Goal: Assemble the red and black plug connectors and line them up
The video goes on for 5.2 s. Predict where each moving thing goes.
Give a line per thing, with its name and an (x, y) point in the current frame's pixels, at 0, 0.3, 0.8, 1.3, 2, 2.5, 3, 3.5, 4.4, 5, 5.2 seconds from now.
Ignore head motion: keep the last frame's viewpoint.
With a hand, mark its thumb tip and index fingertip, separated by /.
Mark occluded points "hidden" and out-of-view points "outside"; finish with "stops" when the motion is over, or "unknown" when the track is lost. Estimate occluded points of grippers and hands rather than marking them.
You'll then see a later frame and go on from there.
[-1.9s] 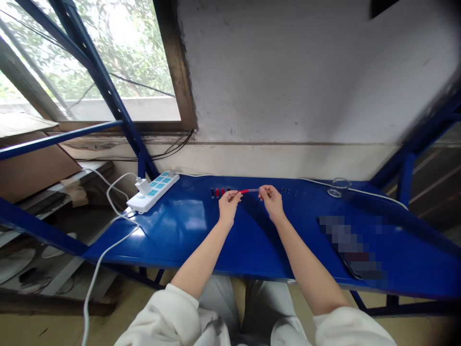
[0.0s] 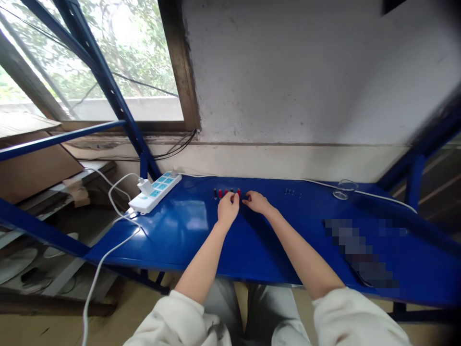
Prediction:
red plug connector: (239, 192) (239, 193) (239, 193) (239, 193) (239, 193) (240, 193) (253, 197) (253, 197) (247, 199) (251, 197) (252, 196)
left hand: (238, 196)/(238, 199) (247, 206)/(247, 210) (245, 204)/(246, 208) (246, 204)/(246, 208) (244, 203)/(244, 202) (241, 196)/(240, 188) (249, 197)/(249, 194) stops
right hand: (243, 201)/(245, 198) (259, 198)/(256, 198) (260, 199)/(255, 198) (259, 201)/(254, 198) (258, 201)/(254, 198) (258, 201)/(253, 199) (260, 194)/(258, 203) unknown

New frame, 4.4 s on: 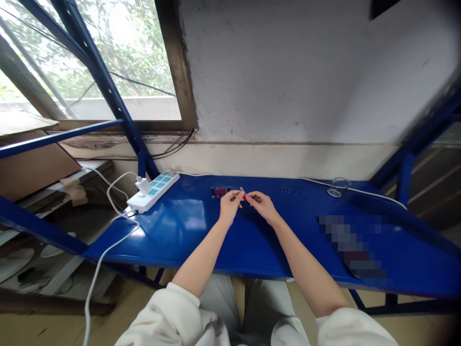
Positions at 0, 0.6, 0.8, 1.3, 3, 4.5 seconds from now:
red plug connector: (244, 197) (248, 195) (249, 194) (260, 184) stops
black plug connector: (229, 189) (229, 189) (229, 189) (229, 189) (246, 194) (233, 190)
clear plastic sleeve: (241, 189) hidden hidden hidden (262, 182) (262, 182)
left hand: (243, 193)/(243, 193) (246, 196)/(248, 196) (244, 195)/(245, 194) (244, 202)/(247, 204) (244, 194)/(242, 192) (228, 187)/(232, 193)
right hand: (248, 197)/(247, 198) (245, 203)/(245, 205) (249, 198)/(250, 199) (259, 187)/(260, 186) (257, 191)/(254, 201) (252, 195)/(251, 193)

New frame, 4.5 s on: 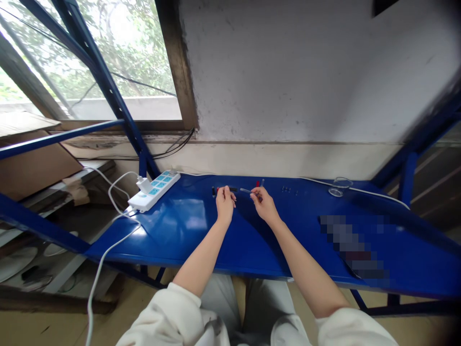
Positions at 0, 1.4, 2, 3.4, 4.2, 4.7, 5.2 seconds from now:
black plug connector: (233, 189) (261, 190) (259, 189) stops
red plug connector: (224, 192) (224, 192) (224, 192) hidden (233, 181) (246, 193) (244, 193)
clear plastic sleeve: (246, 190) hidden hidden (264, 186) stops
left hand: (229, 187)/(233, 193) (245, 200)/(248, 199) (245, 201)/(249, 201) unknown
right hand: (252, 194)/(252, 192) (260, 192)/(262, 194) (259, 191)/(261, 193) (247, 200)/(245, 200) (239, 186)/(239, 186) (252, 191)/(252, 198) (250, 195)/(250, 194)

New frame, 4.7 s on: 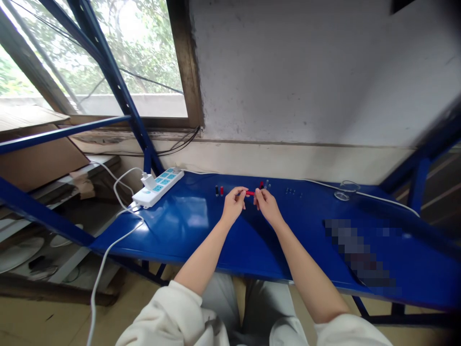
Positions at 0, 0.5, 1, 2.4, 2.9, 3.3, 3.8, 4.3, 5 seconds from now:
red plug connector: (250, 193) (248, 193) (249, 192) (258, 192) (261, 192) stops
red plug connector: (222, 191) (222, 191) (222, 191) (222, 191) (222, 191) (222, 191) (222, 191) (232, 193) (251, 195)
left hand: (246, 192)/(247, 190) (244, 190)/(246, 190) (247, 190)/(246, 188) (260, 195)/(259, 195) (261, 195)/(261, 195) (261, 196)/(260, 195) (237, 198)/(230, 183) (225, 191)/(225, 187) (249, 195)/(250, 194)
right hand: (257, 191)/(256, 199) (254, 195)/(254, 194) (253, 195)/(252, 194) (268, 197)/(268, 197) (268, 198)/(268, 199) (268, 198)/(269, 199) (268, 200)/(271, 201) (265, 196)/(267, 205) (257, 193)/(256, 202)

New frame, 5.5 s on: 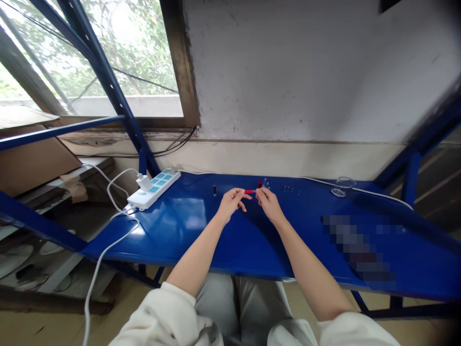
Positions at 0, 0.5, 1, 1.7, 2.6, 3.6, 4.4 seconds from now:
red plug connector: (250, 191) (251, 188) (258, 192) stops
black plug connector: (215, 190) (215, 190) (215, 190) (215, 190) hidden (221, 190) (244, 195)
left hand: (245, 190)/(246, 193) (249, 187)/(248, 186) (260, 195)/(258, 194) (260, 198)/(258, 199) (226, 189)/(223, 180) (220, 188)/(223, 186) (243, 192)/(244, 190)

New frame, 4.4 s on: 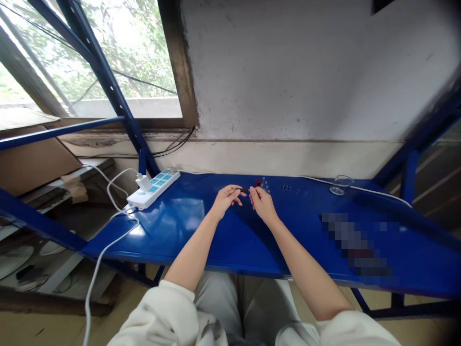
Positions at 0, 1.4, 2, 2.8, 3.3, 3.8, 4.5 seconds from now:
black plug connector: (243, 193) (237, 191) (239, 193) (236, 190) (247, 200) (256, 197) (256, 198)
clear plastic sleeve: hidden (244, 192) (244, 194) (243, 195) (269, 196) (268, 199) (268, 200)
left hand: (241, 190)/(242, 189) (232, 184)/(235, 197) (240, 187)/(239, 192) (239, 188)/(238, 187) (252, 201)/(251, 198) (260, 200)/(256, 203) (258, 203)/(256, 198)
right hand: (253, 188)/(252, 199) (248, 194)/(245, 194) (245, 195)/(244, 194) (245, 198)/(244, 198) (270, 196)/(271, 198) (268, 203)/(270, 204) (267, 205)/(271, 205)

